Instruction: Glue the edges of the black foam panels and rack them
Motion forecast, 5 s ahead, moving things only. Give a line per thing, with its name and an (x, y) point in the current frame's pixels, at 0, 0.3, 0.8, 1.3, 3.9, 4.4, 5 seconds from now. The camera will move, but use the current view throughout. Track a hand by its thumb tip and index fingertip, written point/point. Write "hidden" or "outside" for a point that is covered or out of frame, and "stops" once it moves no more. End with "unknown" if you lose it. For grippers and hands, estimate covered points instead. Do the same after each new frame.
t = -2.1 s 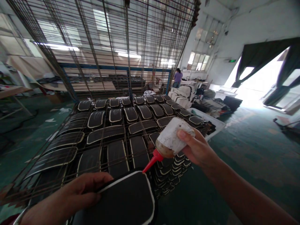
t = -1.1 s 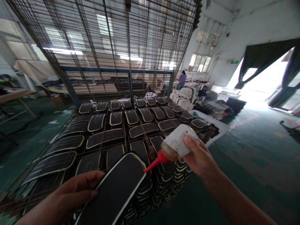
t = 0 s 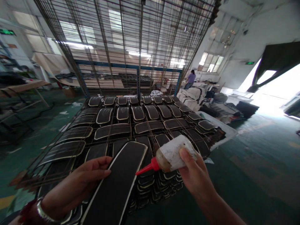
white glue bottle with red nozzle: (172, 155) (168, 168) (167, 185) (177, 172) (159, 165) (152, 169) (178, 136)
black foam panel with white edging: (116, 184) (111, 194) (106, 187) hidden (126, 166) (120, 183) (121, 189)
left hand: (116, 173)/(119, 164) (114, 174)/(116, 166) (100, 170)/(100, 161) unknown
right hand: (181, 147)/(177, 145) (177, 161)/(171, 152) (178, 185)/(169, 161) (190, 175)/(182, 153) (165, 152)/(156, 149) (158, 152)/(148, 154) (187, 130)/(181, 127)

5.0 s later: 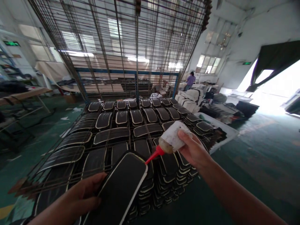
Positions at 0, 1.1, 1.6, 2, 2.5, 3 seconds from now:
white glue bottle with red nozzle: (172, 139) (171, 153) (168, 169) (165, 184) (166, 177) (155, 145)
black foam panel with white edging: (118, 193) (120, 192) (113, 198) (110, 195) (110, 177) (129, 190)
left hand: (106, 200)/(114, 179) (113, 194)/(120, 177) (112, 188)/(118, 174) (110, 180)/(113, 167) (101, 171)/(100, 162) (123, 181)/(125, 168)
right hand: (179, 132)/(176, 130) (179, 147)/(175, 144) (177, 166)/(171, 152) (176, 190)/(169, 160) (175, 182)/(169, 160) (160, 139)/(160, 136)

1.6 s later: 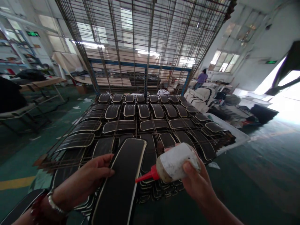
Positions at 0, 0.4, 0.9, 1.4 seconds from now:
white glue bottle with red nozzle: (175, 164) (173, 177) (173, 171) (163, 139)
black foam panel with white edging: (120, 182) (118, 179) (118, 164) (135, 178)
left hand: (120, 174)/(126, 162) (118, 166)/(121, 155) (110, 157)/(109, 149) (130, 169)/(132, 158)
right hand: (186, 162)/(179, 147) (185, 184)/(177, 155) (183, 176)/(177, 156) (170, 133)/(169, 131)

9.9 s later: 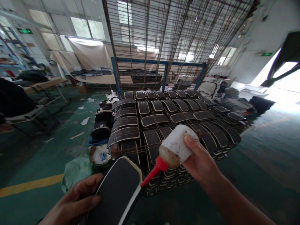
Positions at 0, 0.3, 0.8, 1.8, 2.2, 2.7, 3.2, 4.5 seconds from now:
white glue bottle with red nozzle: (176, 148) (176, 140) (169, 154) (154, 198) (160, 186) (160, 188) (160, 179) (151, 175)
black foam panel with white edging: (115, 195) (117, 189) (113, 198) (95, 216) (98, 212) (103, 220) (105, 203) (104, 182)
left hand: (103, 197)/(108, 186) (110, 190)/(111, 180) (112, 185)/(113, 176) (98, 181)/(99, 174) (88, 191)/(102, 187) (98, 193)/(108, 191) (93, 189)/(103, 181) (91, 189)/(93, 178)
right hand: (185, 135)/(179, 137) (183, 131)/(181, 131) (177, 144)/(175, 143) (164, 196)/(157, 170) (171, 177)/(165, 160) (168, 178)/(161, 162) (168, 174)/(164, 158) (159, 162)/(155, 161)

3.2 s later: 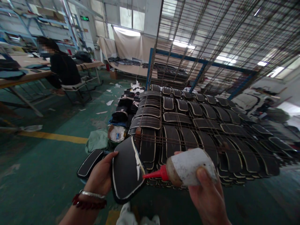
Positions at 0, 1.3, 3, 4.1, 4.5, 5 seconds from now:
white glue bottle with red nozzle: (188, 168) (173, 163) (187, 172) (221, 161) (219, 156) (215, 166)
black foam panel with white edging: (127, 169) (128, 154) (162, 160) (155, 171) (152, 176) (150, 177)
left hand: (121, 155)/(128, 153) (118, 154)/(121, 148) (138, 156)/(141, 151) unknown
right hand: (200, 166)/(196, 152) (184, 156)/(177, 153) (200, 163)/(183, 158) (236, 155)/(222, 147) (236, 153)/(227, 147) (231, 164)/(222, 158)

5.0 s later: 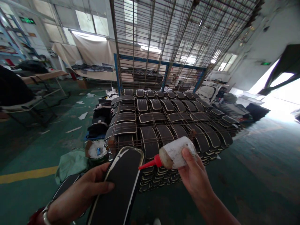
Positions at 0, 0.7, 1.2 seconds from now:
white glue bottle with red nozzle: (175, 154) (171, 189) (169, 209)
black foam panel with white edging: (117, 187) (109, 202) (103, 196)
left hand: (118, 186)/(127, 171) (115, 175)/(119, 165) (102, 172)/(106, 164)
right hand: (184, 149)/(181, 145) (183, 194)/(173, 162) (182, 222)/(172, 177)

